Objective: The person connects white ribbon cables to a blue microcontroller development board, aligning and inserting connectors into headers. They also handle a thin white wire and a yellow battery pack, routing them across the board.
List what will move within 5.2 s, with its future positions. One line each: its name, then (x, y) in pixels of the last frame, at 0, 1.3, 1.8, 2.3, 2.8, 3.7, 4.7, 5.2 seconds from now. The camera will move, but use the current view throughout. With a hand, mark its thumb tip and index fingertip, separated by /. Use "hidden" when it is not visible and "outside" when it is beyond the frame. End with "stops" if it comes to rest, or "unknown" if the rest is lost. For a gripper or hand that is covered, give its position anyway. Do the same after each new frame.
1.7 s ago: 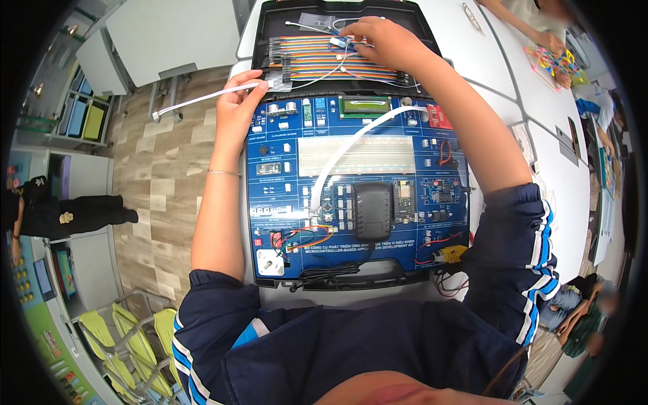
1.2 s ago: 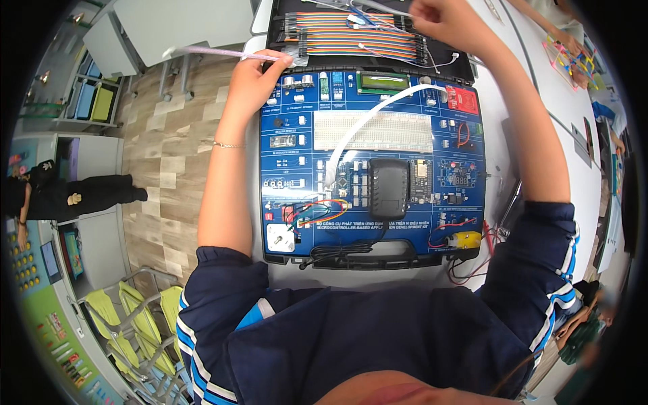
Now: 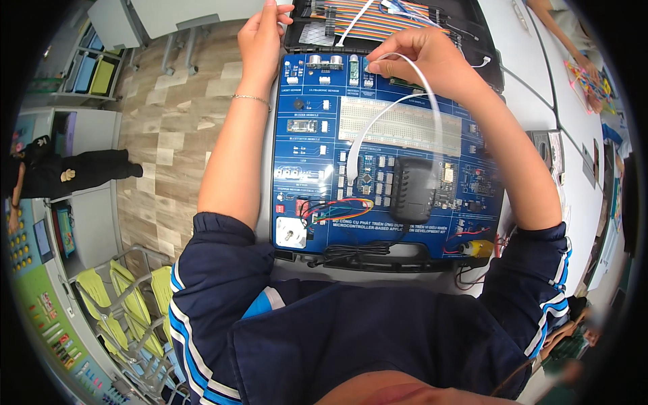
narrow white ribbon cable: (432, 98) (404, 130) (434, 116) (362, 93) (334, 74) (322, 85) (326, 96) (333, 104)
left hand: (273, 3)/(291, 8) (279, 4)/(295, 8) (280, 1)/(298, 5) (351, 113)/(349, 110) (327, 120)/(333, 114) (329, 137)/(334, 125) (334, 156)/(333, 141) (341, 158)/(336, 145)
right hand: (375, 69)/(373, 64) (390, 75)/(379, 75) (398, 89)/(395, 87) (368, 115)/(356, 91) (388, 161)/(375, 147) (492, 260)/(496, 256) (452, 267)/(454, 268) (455, 270)/(456, 265)

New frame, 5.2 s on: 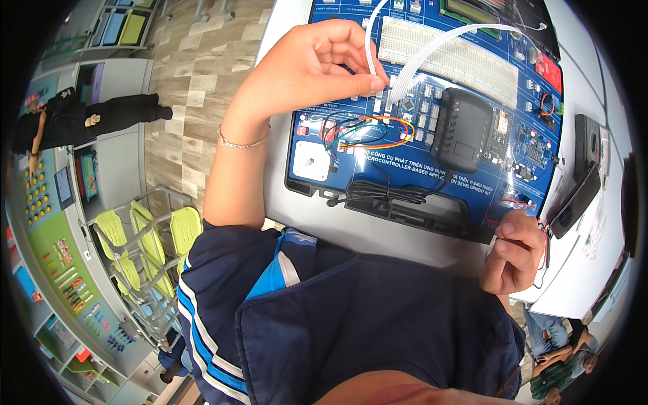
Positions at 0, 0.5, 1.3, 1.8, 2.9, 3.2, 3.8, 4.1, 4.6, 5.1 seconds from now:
narrow white ribbon cable: (370, 25) (379, 34) (389, 35) (374, 35) (394, 33) (399, 35) (400, 33) (398, 33) (403, 36) (403, 36)
left hand: (376, 87)/(371, 71) (378, 90)/(373, 74) (378, 88)/(374, 70) (379, 85)/(375, 69) (377, 87)/(372, 70) (378, 90)/(374, 76) (370, 92)/(378, 68) (362, 93)/(372, 67) (366, 88)/(372, 62) (352, 39)/(351, 22)
right hand: (492, 249)/(495, 243) (490, 247)/(493, 245) (488, 246)/(490, 243) (488, 246)/(489, 245) (485, 246)/(488, 244) (486, 245)/(488, 246) (483, 242)/(485, 243) (483, 238)/(481, 238) (528, 227)/(525, 216) outside

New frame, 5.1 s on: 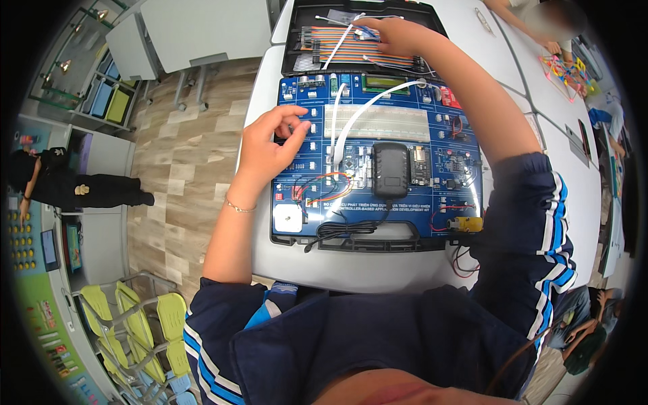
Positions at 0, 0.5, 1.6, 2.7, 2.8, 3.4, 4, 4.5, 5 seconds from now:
white ribbon cable with pink markings: (339, 44) (332, 35) (358, 147) (396, 232) (399, 233) (377, 251) (387, 273) (388, 278) (197, 139)
left hand: (305, 126)/(303, 113) (290, 112)/(278, 93) (287, 122)/(292, 115) (340, 203)/(340, 198) (336, 201)/(337, 198) (314, 177)/(322, 184) (321, 190)/(335, 198) (325, 187)/(330, 190) (257, 107)/(254, 98)
right hand: (377, 40)/(352, 21) (354, 20)/(352, 18) (431, 195)/(424, 177) (461, 222)/(471, 216) (461, 226)/(473, 220) (447, 226)/(460, 220) (446, 240)/(456, 234) (444, 253)/(459, 245) (446, 270)/(460, 253)

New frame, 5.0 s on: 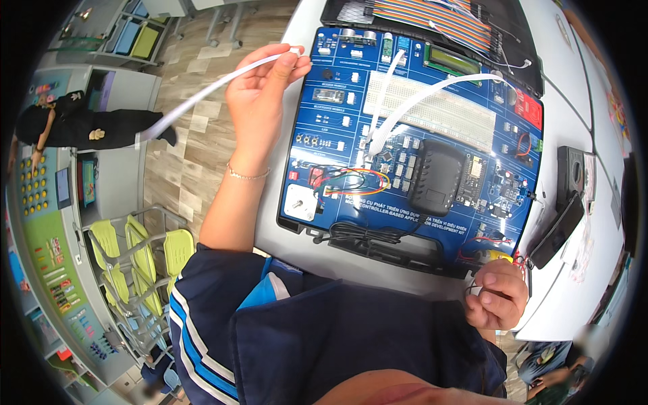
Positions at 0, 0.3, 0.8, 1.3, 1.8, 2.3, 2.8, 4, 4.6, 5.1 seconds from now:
white ribbon cable with pink markings: (211, 89) (229, 74) (244, 37) (229, 21) (245, 11) (280, 13) (299, 17) (336, 87) (344, 82) (397, 132)
left hand: (288, 57)/(286, 45) (286, 55)/(290, 42) (304, 43)/(309, 37) (313, 46)/(315, 43) (314, 45)/(318, 41) (317, 45)/(314, 40) (323, 48)/(317, 43) (327, 108)/(352, 89) (341, 118)/(381, 117) (383, 132)/(416, 129)
right hand: (455, 306)/(477, 298) (454, 304)/(470, 297) (456, 305)/(470, 294) (455, 299)/(467, 286) (455, 298)/(467, 285) (454, 297)/(466, 285) (454, 297)/(465, 285) (452, 278)/(461, 272) (436, 285)/(441, 280) (432, 284)/(439, 278)

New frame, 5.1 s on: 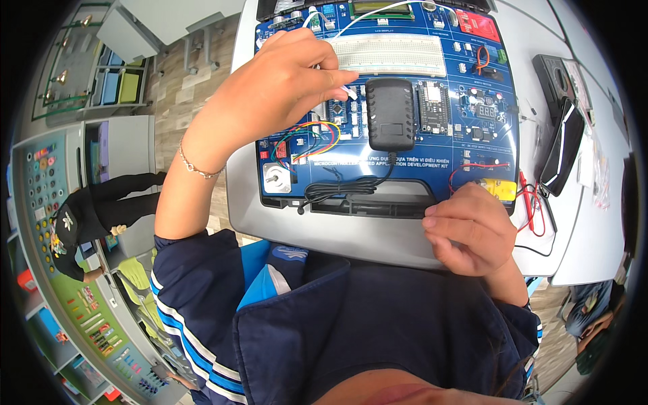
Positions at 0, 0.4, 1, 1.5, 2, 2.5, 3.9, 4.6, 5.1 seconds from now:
white ribbon cable with pink markings: (342, 88) (337, 92) (342, 86) (325, 80) (288, 42) (304, 25) (286, 19) (290, 35) (317, 50)
left hand: (330, 93)/(357, 79) (323, 95)/(334, 87) (335, 86)/(337, 80) (335, 82)/(328, 79) (318, 54)/(321, 43) (296, 31)/(300, 8) (270, 29)/(263, 20) (269, 32)/(268, 25) (294, 62)/(302, 49)
right hand: (429, 232)/(429, 220) (429, 239)/(425, 227) (425, 242)/(421, 226) (422, 241)/(418, 226) (454, 210)/(454, 196) (330, 36)/(328, 27) (298, 27)/(307, 41) (330, 53)/(324, 46) (331, 61)/(338, 61)

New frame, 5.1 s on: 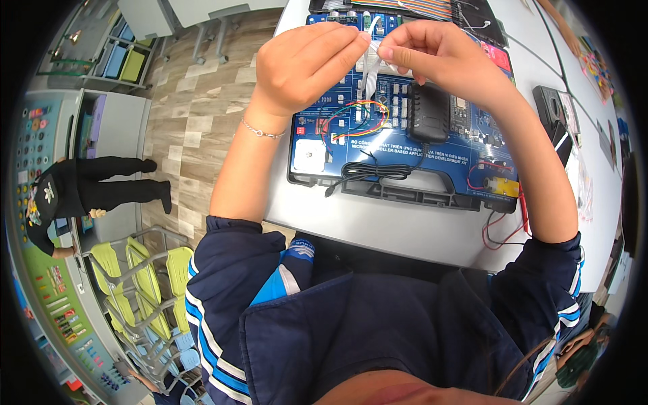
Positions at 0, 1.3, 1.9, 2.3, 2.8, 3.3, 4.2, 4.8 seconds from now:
white ribbon cable with pink markings: (373, 46) (395, 56) (382, 57) (387, 50) (373, 48) (393, 55) (396, 61) (394, 66)
left hand: (348, 51)/(364, 40) (381, 55)/(397, 46) (357, 49)/(375, 45) (352, 44)/(372, 38) (352, 43)/(367, 33) (375, 56)/(378, 41) (380, 57)/(386, 49) (378, 57)/(382, 52)
right hand: (386, 57)/(385, 60) (397, 73)/(396, 72) (386, 72)/(379, 79) (395, 73)/(389, 73) (400, 82)/(396, 79) (396, 74)/(406, 71) (391, 73)/(408, 73) (408, 84)/(413, 79)

